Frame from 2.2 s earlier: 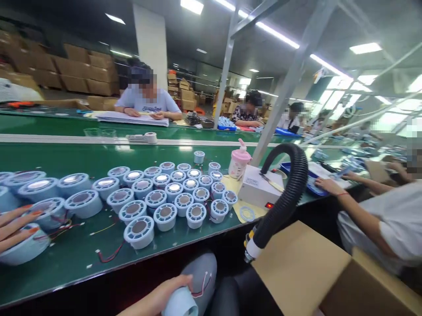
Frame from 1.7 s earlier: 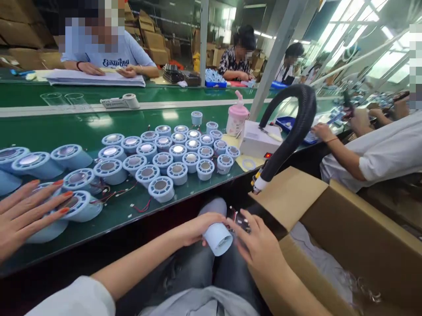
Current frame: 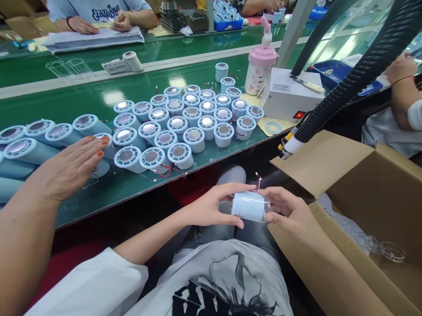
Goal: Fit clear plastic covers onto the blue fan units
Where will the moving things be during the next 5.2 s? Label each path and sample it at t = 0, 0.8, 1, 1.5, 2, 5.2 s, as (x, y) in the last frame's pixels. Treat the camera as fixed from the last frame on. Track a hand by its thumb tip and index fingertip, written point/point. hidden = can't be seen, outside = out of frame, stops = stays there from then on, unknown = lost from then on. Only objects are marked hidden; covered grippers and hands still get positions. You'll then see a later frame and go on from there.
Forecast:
light blue fan unit: (180, 155) (180, 155) (180, 155) (180, 155) (180, 155) (217, 200)
left hand: (244, 231)/(257, 188) (241, 232)/(257, 191) (240, 234)/(257, 193) (246, 227)/(253, 191) (244, 231)/(257, 187) (219, 174)/(221, 193)
right hand: (261, 215)/(259, 196) (263, 191)/(258, 203) (259, 189)/(253, 206) (261, 196)/(252, 207) (264, 221)/(257, 191) (258, 217)/(247, 199)

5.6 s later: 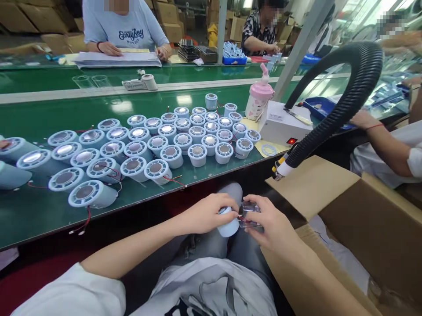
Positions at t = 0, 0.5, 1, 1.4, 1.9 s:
light blue fan unit: (228, 222) (238, 218) (241, 219) (242, 221) (242, 222)
clear plastic cover: (251, 216) (245, 220) (247, 220) (249, 223) (248, 224)
left hand: (239, 217)/(242, 220) (240, 242)/(249, 205) (240, 242)/(250, 201) (238, 246)/(251, 202) (237, 246)/(250, 204)
right hand: (249, 227)/(245, 226) (259, 204)/(258, 221) (253, 237)/(252, 213) (255, 233)/(253, 211) (257, 214)/(251, 213)

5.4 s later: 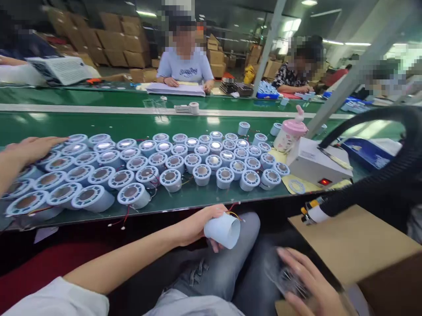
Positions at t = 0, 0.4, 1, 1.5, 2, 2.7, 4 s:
light blue fan unit: (223, 230) (253, 248) (266, 253) (269, 258) (271, 262) (272, 264) (290, 266)
clear plastic cover: hidden (273, 257) (272, 257) (275, 263) (277, 267) (278, 270) (293, 274)
left hand: (224, 210)/(226, 220) (261, 253)/(264, 248) (264, 278)/(277, 240) (263, 285)/(281, 240) (258, 292)/(284, 245) (255, 293)/(284, 249) (277, 290)/(289, 245)

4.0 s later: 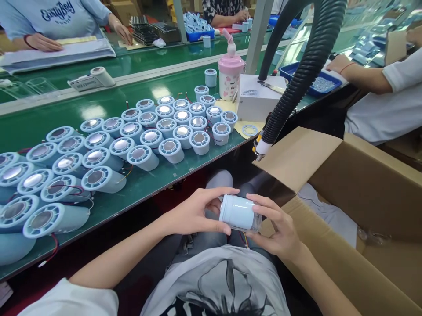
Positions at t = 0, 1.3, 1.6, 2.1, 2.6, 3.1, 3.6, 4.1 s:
light blue fan unit: (237, 212) (231, 221) (231, 223) (231, 227) (232, 222) (236, 225) (234, 215) (233, 212)
clear plastic cover: (245, 215) (260, 224) (261, 227) (261, 229) (261, 225) (241, 226) (239, 215) (237, 213)
left hand: (232, 236)/(239, 193) (232, 247)/(248, 218) (229, 249)/(242, 236) (227, 254)/(244, 238) (228, 253)/(244, 221) (226, 245)/(237, 201) (232, 230)/(234, 200) (236, 226)/(232, 198)
right hand: (251, 232)/(254, 206) (268, 241)/(263, 205) (271, 246)/(263, 208) (272, 254)/(262, 210) (270, 246)/(259, 207) (249, 227)/(239, 206) (249, 225)/(246, 225) (245, 212)/(239, 218)

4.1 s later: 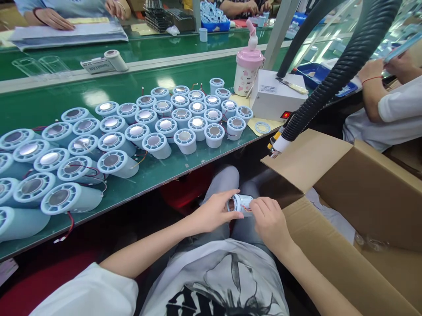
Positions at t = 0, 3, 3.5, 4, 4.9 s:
light blue fan unit: (157, 145) (157, 145) (146, 150) (179, 180) (233, 202)
clear plastic cover: hidden hidden hidden (249, 207) (240, 202)
left hand: (246, 218)/(241, 192) (129, 103)/(122, 115) (163, 157)/(147, 145) (187, 176)/(182, 172) (236, 222)/(243, 187)

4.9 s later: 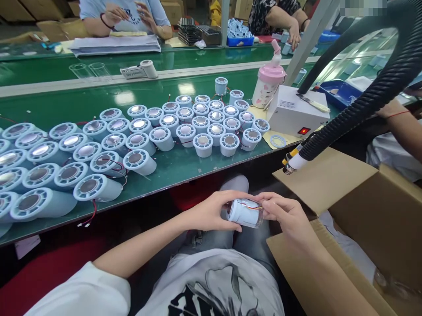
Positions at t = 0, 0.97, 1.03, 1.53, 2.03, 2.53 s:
light blue fan unit: (244, 212) (249, 219) (249, 219) (250, 220) (251, 221) (251, 217)
clear plastic cover: (251, 214) (256, 221) (256, 221) (257, 222) (259, 223) (258, 219)
left hand: (245, 234)/(255, 199) (242, 246)/(261, 201) (243, 246)/(261, 202) (242, 245)/(262, 202) (243, 243)/(263, 209) (250, 234)/(258, 199)
right hand: (262, 202)/(261, 216) (265, 225)/(260, 209) (266, 222)/(260, 209) (268, 205)/(258, 212) unknown

